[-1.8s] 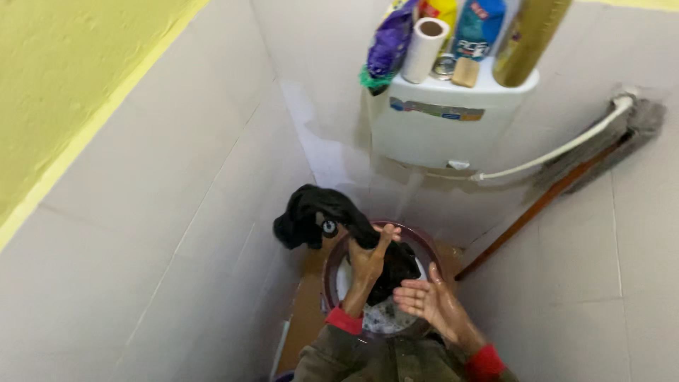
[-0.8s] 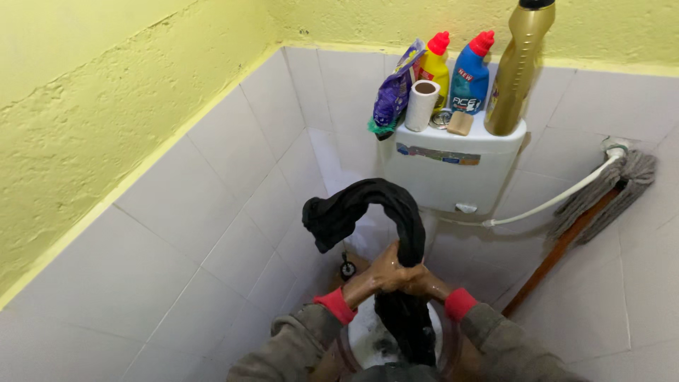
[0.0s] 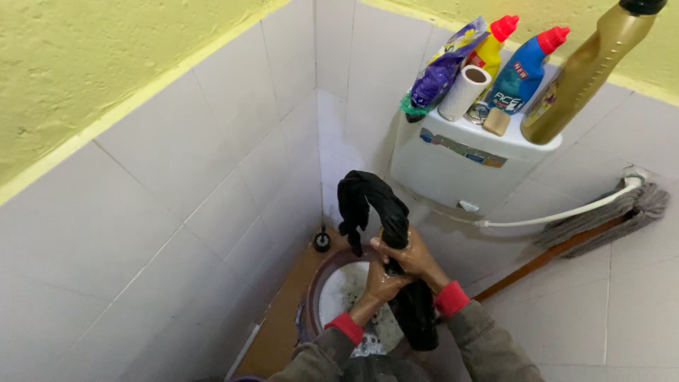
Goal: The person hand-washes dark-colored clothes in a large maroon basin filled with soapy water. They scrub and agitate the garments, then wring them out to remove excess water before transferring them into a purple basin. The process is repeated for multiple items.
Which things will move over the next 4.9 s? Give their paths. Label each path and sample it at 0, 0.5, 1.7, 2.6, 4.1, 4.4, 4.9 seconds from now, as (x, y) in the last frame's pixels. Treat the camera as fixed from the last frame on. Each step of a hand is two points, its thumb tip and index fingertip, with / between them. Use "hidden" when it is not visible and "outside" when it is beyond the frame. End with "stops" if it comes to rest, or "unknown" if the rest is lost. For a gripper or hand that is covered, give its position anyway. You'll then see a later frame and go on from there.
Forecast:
large black garment: (393, 228) (370, 227) (417, 220) (353, 255) (358, 329) (306, 340) outside
left hand: (415, 273)/(399, 238) (410, 253)/(401, 245) (414, 300)/(395, 233) (413, 292)/(400, 276) (408, 315)/(404, 292) (358, 334)/(353, 320) outside
right hand: (375, 242)/(383, 242) (378, 261)/(394, 224) (399, 242)/(401, 226) (371, 274)/(379, 242) (413, 284)/(406, 288) (393, 321)/(400, 303) (348, 360)/(350, 342)

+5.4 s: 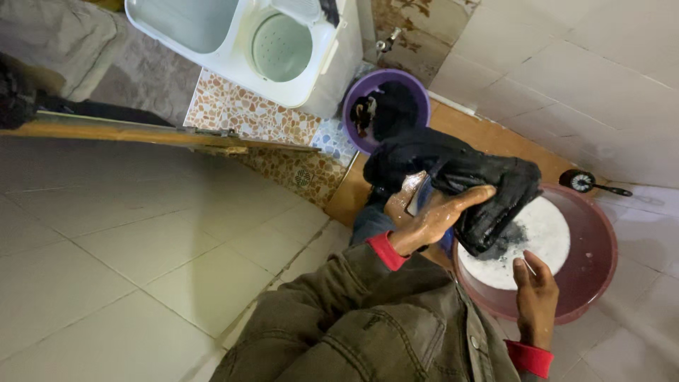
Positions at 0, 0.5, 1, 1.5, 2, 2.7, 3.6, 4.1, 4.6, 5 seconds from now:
large black garment: (458, 178) (418, 145) (381, 156) stops
left hand: (487, 195)/(493, 185) (406, 149)/(440, 151) (384, 134)/(390, 136) (394, 153)/(398, 157) (443, 189)/(440, 187) (443, 208)/(435, 202) (431, 212)/(428, 207) (444, 203)/(443, 199) (484, 231)/(482, 230) (518, 256)/(510, 244)
right hand: (517, 263)/(525, 254) (486, 227)/(497, 219) (488, 227)/(498, 219) (485, 222)/(494, 212) (487, 220)/(493, 207) (483, 238)/(494, 224) (486, 280)/(495, 272) (495, 289)/(504, 279) (531, 299)/(537, 290) (536, 303)/(561, 303)

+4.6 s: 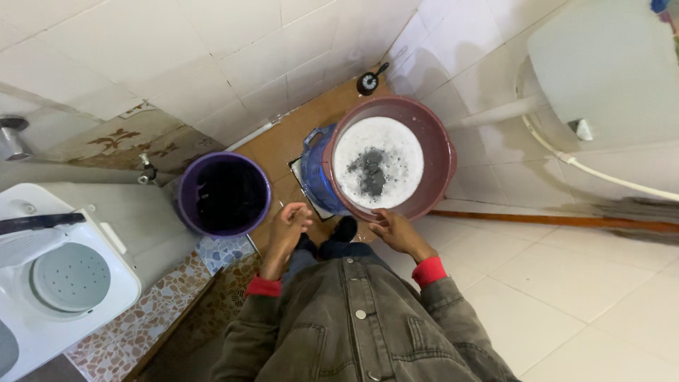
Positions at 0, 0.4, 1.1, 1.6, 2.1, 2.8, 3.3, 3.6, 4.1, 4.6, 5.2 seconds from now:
small black sock: hidden hidden hidden (383, 173) (388, 158) (380, 167) (374, 174) (385, 169) (403, 161) (396, 166) (388, 172)
left hand: (303, 210)/(306, 207) (350, 193)/(341, 187) (367, 171)/(368, 159) (380, 168)/(376, 177) (367, 146)/(364, 146) (363, 147)/(350, 149) (374, 162)/(366, 169) (378, 172)/(371, 179) (382, 150)/(372, 152) (388, 161)/(382, 167) (378, 165)/(371, 167)
right hand: (370, 226)/(372, 212) (394, 205)/(410, 186) (378, 161)/(383, 147) (383, 168)/(382, 173) (412, 164)/(410, 164) (393, 129)/(403, 124) (382, 154)/(380, 158) (391, 153)/(388, 163) (424, 166)/(424, 169) (380, 159)/(378, 162) (397, 164)/(397, 170)

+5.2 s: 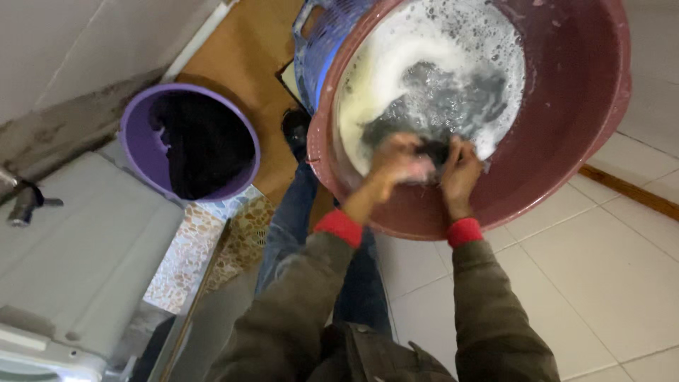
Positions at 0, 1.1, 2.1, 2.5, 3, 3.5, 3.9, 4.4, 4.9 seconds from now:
small black sock: (433, 154) (475, 255) outside outside outside outside outside outside outside
left hand: (414, 141)/(403, 133) (467, 229)/(450, 208) outside outside outside outside outside outside outside
right hand: (454, 141)/(452, 148) (535, 316)/(517, 294) outside outside outside outside unknown

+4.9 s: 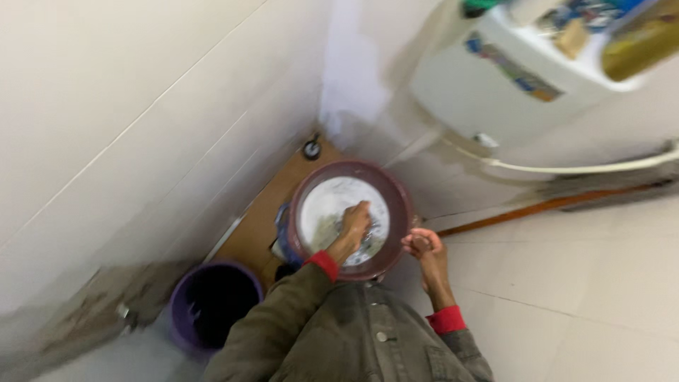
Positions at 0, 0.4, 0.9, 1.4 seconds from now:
small black sock: (361, 241) (366, 257) (313, 273) (286, 285)
left hand: (366, 203)/(364, 216) (358, 236)/(375, 242) (262, 275)/(275, 273) (176, 356)/(192, 344)
right hand: (417, 236)/(414, 232) (373, 244)/(364, 240) (306, 277)/(309, 263) (280, 278)/(278, 274)

